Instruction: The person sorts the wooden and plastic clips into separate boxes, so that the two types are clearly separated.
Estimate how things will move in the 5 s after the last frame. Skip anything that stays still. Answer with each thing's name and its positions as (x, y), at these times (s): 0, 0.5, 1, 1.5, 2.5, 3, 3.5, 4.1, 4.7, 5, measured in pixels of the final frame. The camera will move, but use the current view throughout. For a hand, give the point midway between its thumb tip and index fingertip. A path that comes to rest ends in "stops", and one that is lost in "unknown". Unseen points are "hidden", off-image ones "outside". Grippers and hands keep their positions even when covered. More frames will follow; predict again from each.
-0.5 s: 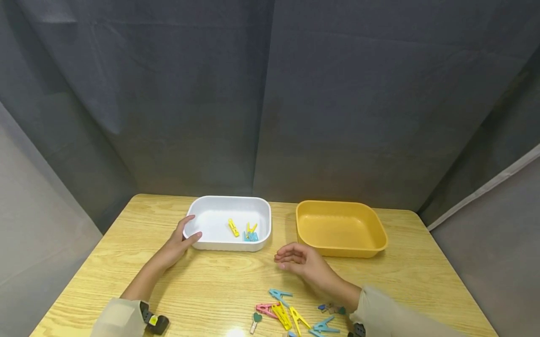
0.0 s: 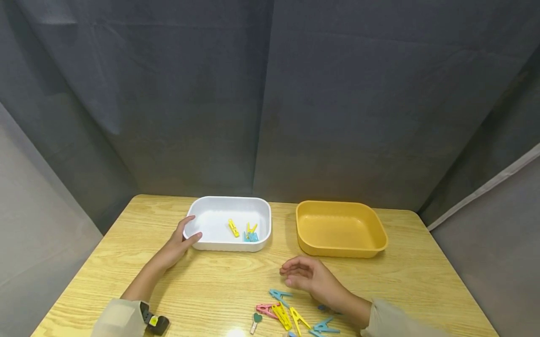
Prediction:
right hand: (291, 270) (296, 281) (301, 291) (313, 292) (325, 317) (319, 327) (318, 328) (321, 322) (325, 321) (326, 320)

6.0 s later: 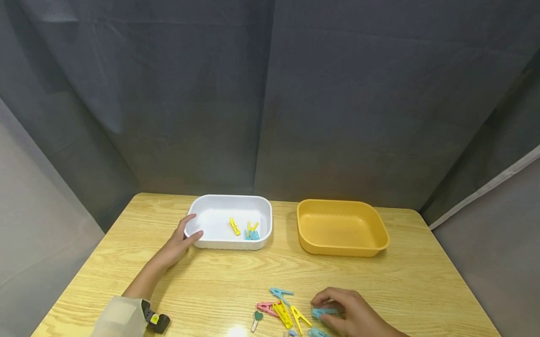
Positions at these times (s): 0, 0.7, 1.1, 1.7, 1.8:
blue plastic clip: (323, 312) (307, 294) (300, 283) (285, 263) (282, 261)
right hand: (321, 307) (307, 287) (301, 277) (287, 257) (285, 255)

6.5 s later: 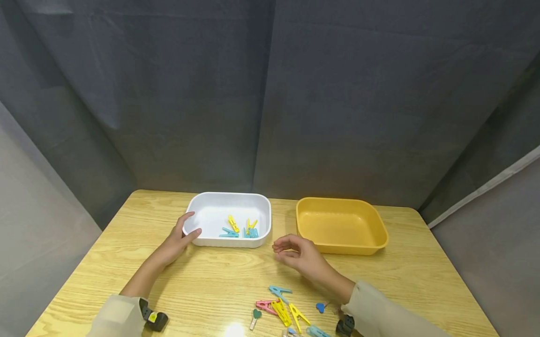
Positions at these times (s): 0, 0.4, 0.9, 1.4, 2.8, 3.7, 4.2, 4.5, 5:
blue plastic clip: (317, 331) (317, 331) (317, 331) (317, 331) (317, 331) (320, 326) (318, 317) (313, 312) (305, 296)
right hand: (283, 248) (289, 259) (298, 273) (306, 288) (321, 324) (323, 316) (320, 310) (316, 306) (309, 289)

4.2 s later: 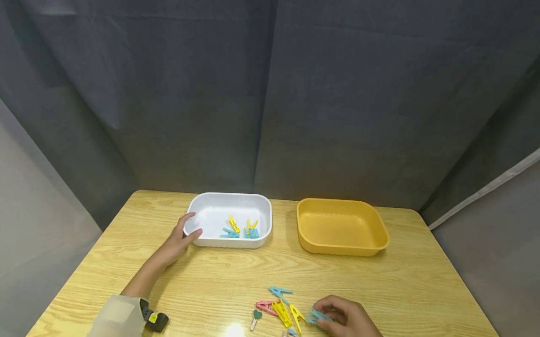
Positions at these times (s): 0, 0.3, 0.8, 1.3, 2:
blue plastic clip: (318, 318) (313, 313) (305, 297) (296, 275) (277, 250)
right hand: (321, 311) (317, 307) (309, 290) (300, 271) (283, 247)

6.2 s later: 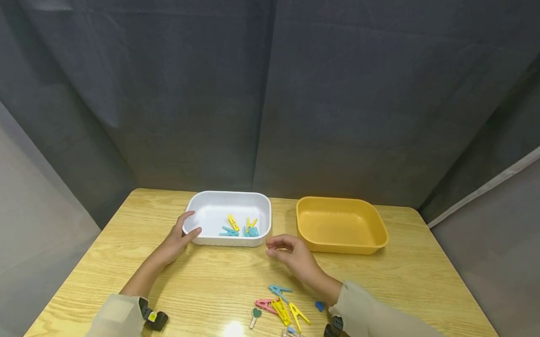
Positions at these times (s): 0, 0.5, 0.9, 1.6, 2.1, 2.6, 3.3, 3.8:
blue plastic clip: (278, 291) (278, 291) (278, 291) (278, 291) (279, 291) (280, 283) (272, 267) (262, 254)

